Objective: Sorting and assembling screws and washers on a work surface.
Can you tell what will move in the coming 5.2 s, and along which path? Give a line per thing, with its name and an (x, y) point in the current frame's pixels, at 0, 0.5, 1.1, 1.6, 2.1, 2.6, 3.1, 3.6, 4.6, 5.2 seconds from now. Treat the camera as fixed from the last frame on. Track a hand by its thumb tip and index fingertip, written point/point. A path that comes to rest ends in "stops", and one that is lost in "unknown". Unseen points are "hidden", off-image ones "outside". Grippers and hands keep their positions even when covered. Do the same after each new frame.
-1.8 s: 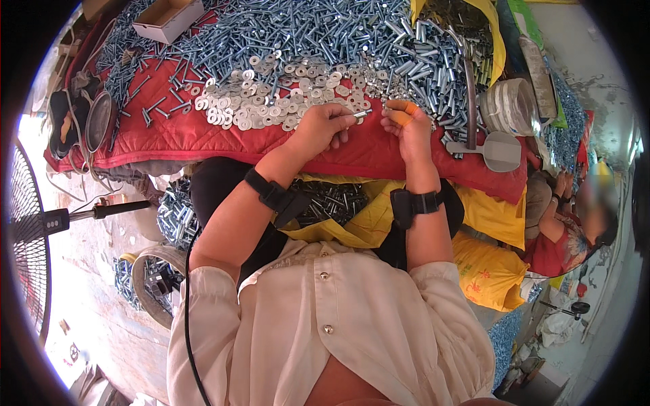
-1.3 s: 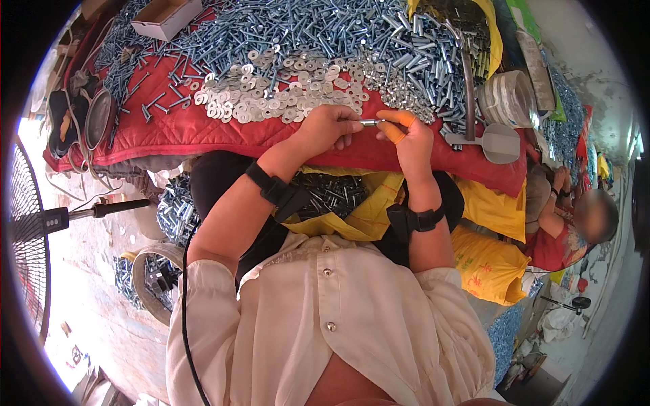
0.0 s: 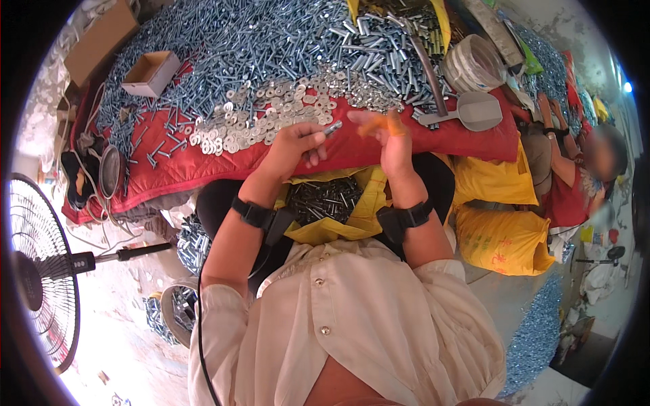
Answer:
yellow bag of assembled bolts: (330, 206) (330, 206) (326, 213) (322, 210) (333, 190) (327, 212) (323, 200) (318, 193) (322, 205) (320, 202)
bolt with sleeve: (331, 129) (317, 148) hidden hidden hidden hidden hidden hidden hidden hidden
left hand: (323, 133)/(327, 135) (306, 148)/(314, 147) (251, 146)/(262, 142) (222, 161)/(226, 157) (230, 157)/(230, 152) (252, 160)/(251, 153) (299, 192)/(296, 177) (264, 174)/(254, 176) (271, 176)/(252, 172) (179, 126)/(172, 122)
right hand: (393, 108)/(352, 114) (385, 128)/(338, 138) (392, 184)/(390, 179) (381, 191)/(383, 188) (393, 166)/(392, 162) (374, 181)/(369, 171) (345, 197)/(348, 181) (361, 192)/(368, 183) (338, 189)/(333, 169) (348, 165)/(340, 157)

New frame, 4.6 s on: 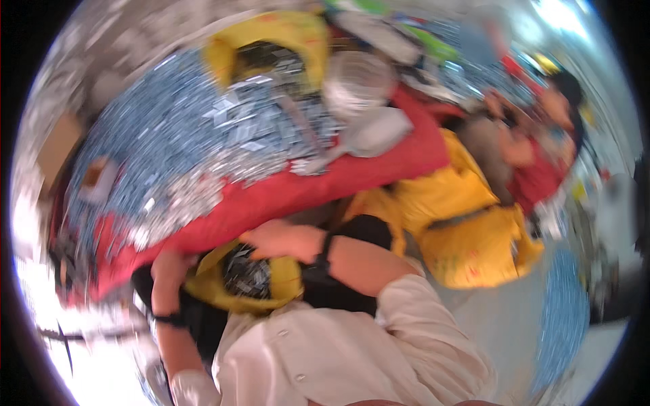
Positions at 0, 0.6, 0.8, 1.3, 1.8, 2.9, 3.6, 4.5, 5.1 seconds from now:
handful of blue bolts: hidden hidden hidden hidden hidden hidden (195, 191) (182, 185) (211, 179)
left hand: (197, 257)/(183, 256) (118, 224)/(115, 221) (145, 190)/(141, 178) (165, 189)/(158, 184) (172, 176)/(160, 182) (174, 187)/(164, 189) (205, 198)/(203, 188) (188, 181)/(192, 176) (212, 181)/(208, 182)
right hand: (257, 258)/(250, 240) (248, 237)/(245, 230) (221, 225)/(218, 218) (204, 223)/(204, 218) (201, 220)/(201, 217) (207, 220)/(203, 220) (202, 186)/(202, 174) (220, 157)/(221, 151) (233, 181)/(236, 178)

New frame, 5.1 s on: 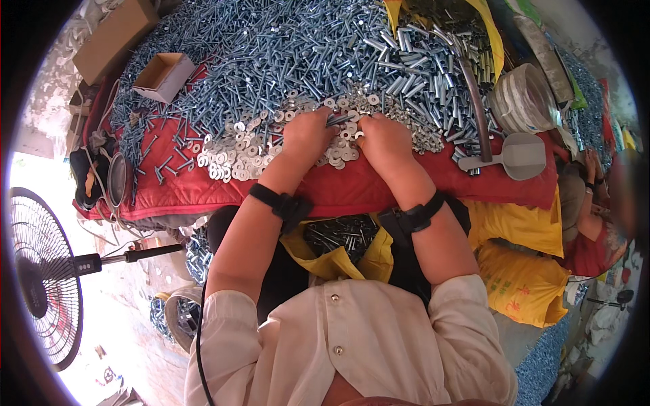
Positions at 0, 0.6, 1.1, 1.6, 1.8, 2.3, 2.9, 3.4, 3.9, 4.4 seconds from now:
handful of blue bolts: (331, 120) (315, 118) (307, 113) (320, 120) (328, 122) (325, 129) (306, 120) (317, 126) (312, 121) (322, 142)
metal sleeve: hidden hidden hidden (389, 118) (380, 115) (347, 131) (328, 117) (343, 128) (337, 123) hidden
left hand: (333, 123)/(325, 121) (330, 125)/(330, 126) (320, 118)/(321, 121) (330, 123)/(332, 125) (337, 126)/(339, 128) (341, 131)/(346, 128) (322, 121)/(325, 123) (335, 134)/(337, 131) (329, 127)/(334, 125) (340, 151)/(346, 160)
right hand: (362, 133)/(365, 130) (355, 113)/(350, 104) (397, 108)/(400, 98) (401, 114)/(400, 105) (393, 115)/(390, 102) (354, 131)/(353, 121) (356, 124)/(354, 116) (356, 128)/(360, 120) (398, 98)/(358, 110) (362, 125)/(359, 112)

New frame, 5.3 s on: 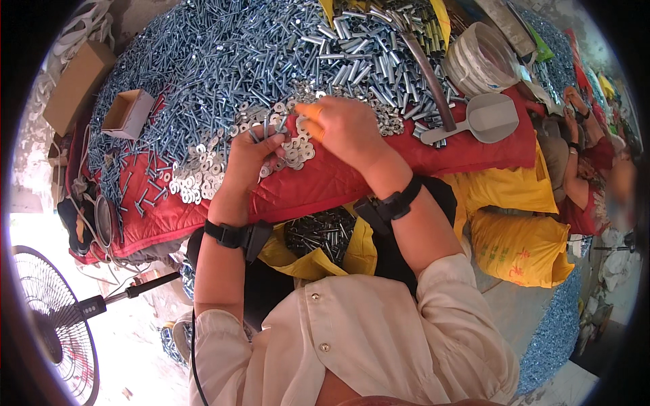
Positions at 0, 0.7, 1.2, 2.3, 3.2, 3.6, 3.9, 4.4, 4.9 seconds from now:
handful of blue bolts: (264, 130) (260, 130) (272, 132) (274, 132) (283, 116) (281, 119) (296, 122) (266, 139) (265, 135)
metal sleeve: hidden (367, 84) (320, 102) (303, 126) (303, 109) (301, 110) (318, 113) (302, 123) (286, 134)
left hand: (282, 136)/(283, 139) (275, 128)/(282, 133) (287, 134)/(291, 139) (288, 133)/(296, 131) (295, 116)/(300, 121) (295, 115)/(300, 122) (306, 125)/(312, 122) (282, 136)/(288, 140) (274, 135)/(281, 138)
right hand: (314, 118)/(310, 111) (368, 91)/(371, 86) (331, 94)/(321, 85) (317, 124)/(303, 111) (332, 119)/(332, 112) (328, 112)/(326, 103) (330, 106)/(326, 96) (299, 131)/(289, 120) (298, 134)/(290, 126)

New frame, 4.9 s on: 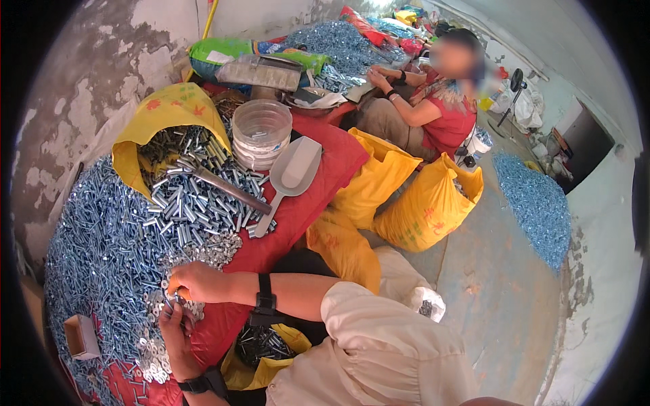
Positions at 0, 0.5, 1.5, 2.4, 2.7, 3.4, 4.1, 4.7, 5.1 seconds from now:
metal sleeve: (179, 305) (179, 305) (179, 305) (179, 305) (179, 305) (179, 305) (166, 294) (166, 298) (169, 298)
left hand: (175, 304)/(180, 302) (174, 303)/(180, 301) (174, 297)/(181, 297) (171, 305)/(179, 300) (172, 305)/(177, 298) (179, 298)/(181, 295) (192, 298)/(194, 295) (178, 291)/(180, 290) (175, 295)/(182, 297)
right hand: (183, 296)/(174, 293) (180, 292)/(172, 291) (181, 286)/(183, 278) (190, 282)/(191, 275) (189, 272)/(183, 267) (193, 282)/(189, 277) (188, 270)/(183, 261) (194, 277)/(191, 271) (195, 278)/(194, 272)

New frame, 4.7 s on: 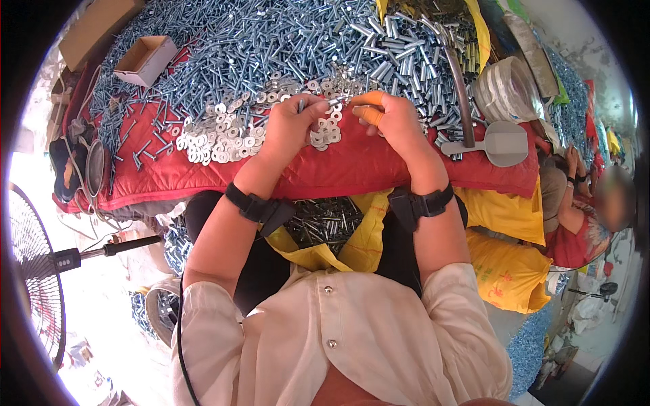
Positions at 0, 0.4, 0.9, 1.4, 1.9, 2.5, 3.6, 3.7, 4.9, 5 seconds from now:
handful of blue bolts: (302, 106) (298, 110) (292, 109) (290, 111) (286, 109) (293, 108) (298, 105) (297, 102) (313, 112) (317, 112)
metal sleeve: (334, 101) (325, 104) (313, 107) (312, 107) (307, 107) (322, 104) hidden hidden hidden hidden
left hand: (325, 106)/(325, 108) (315, 106)/(316, 114) (304, 107)/(307, 114) (305, 109)/(309, 117) (303, 110)/(306, 115) (313, 106)/(317, 113) (303, 116)/(310, 116) (301, 115)/(310, 114) (314, 120)/(316, 122) (314, 122)/(316, 123)
right hand: (356, 113)/(355, 106) (351, 114)/(352, 109) (331, 115)/(329, 104) (338, 110)/(334, 99) (328, 112)/(330, 105) (384, 88)/(341, 94) (340, 122)/(340, 114) (339, 123)/(339, 113) (376, 92)/(380, 70) (371, 94)/(376, 71)

